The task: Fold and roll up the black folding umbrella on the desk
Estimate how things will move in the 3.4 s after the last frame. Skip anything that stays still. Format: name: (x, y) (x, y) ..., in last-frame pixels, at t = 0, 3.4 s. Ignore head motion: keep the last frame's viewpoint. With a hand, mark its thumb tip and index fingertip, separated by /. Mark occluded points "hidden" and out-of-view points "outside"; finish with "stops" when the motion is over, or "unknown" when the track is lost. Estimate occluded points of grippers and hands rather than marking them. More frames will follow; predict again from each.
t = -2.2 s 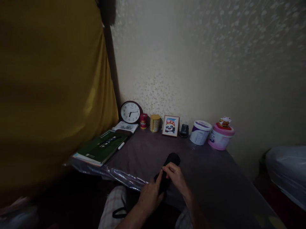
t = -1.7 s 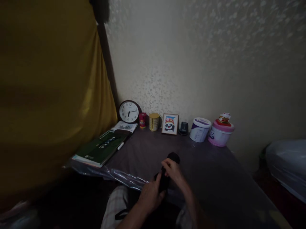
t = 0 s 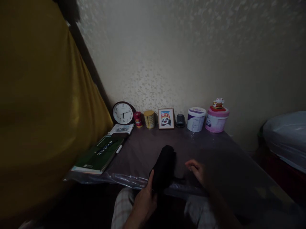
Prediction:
black folding umbrella: (163, 169) (173, 154)
left hand: (155, 193)/(151, 171) (167, 171)/(163, 162)

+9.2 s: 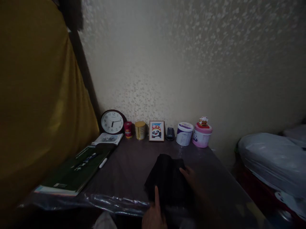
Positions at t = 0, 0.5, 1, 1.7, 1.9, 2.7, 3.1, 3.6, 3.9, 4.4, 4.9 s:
left hand: (161, 215)/(155, 187) (162, 217)/(155, 188) (162, 213)/(154, 186) (158, 205)/(159, 185) (158, 207)/(157, 186) (159, 207)/(154, 187) (160, 212)/(160, 198) (158, 207)/(153, 188) stops
right hand: (180, 167)/(179, 168) (161, 161)/(162, 157) (158, 163)/(161, 158) (159, 176)/(155, 177) (161, 173)/(157, 168) (152, 174)/(148, 174) (152, 185)/(145, 195) (186, 176)/(183, 176) (185, 173)/(183, 174) (177, 165)/(175, 165) (157, 163)/(159, 159)

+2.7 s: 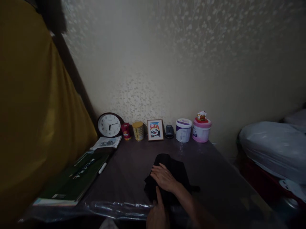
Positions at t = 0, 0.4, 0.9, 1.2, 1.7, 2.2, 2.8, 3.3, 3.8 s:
left hand: (162, 208)/(156, 188) (163, 213)/(163, 199) (161, 208)/(155, 190) (162, 207)/(155, 189) (161, 208)/(155, 189) (161, 206)/(155, 191) (166, 196)/(166, 182) (162, 202)/(161, 183) (157, 201)/(158, 183)
right hand: (152, 175)/(149, 175) (152, 188)/(145, 198) (188, 173)/(185, 174) (186, 171)/(185, 172) (177, 163)/(175, 164) (157, 163)/(159, 158) (155, 166)/(154, 165) (155, 174)/(150, 176) (159, 158)/(156, 158)

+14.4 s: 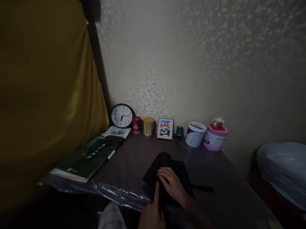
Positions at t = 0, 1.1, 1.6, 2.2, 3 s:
right hand: (160, 176)/(156, 175) (186, 171)/(183, 168) (184, 172)/(182, 175) unknown

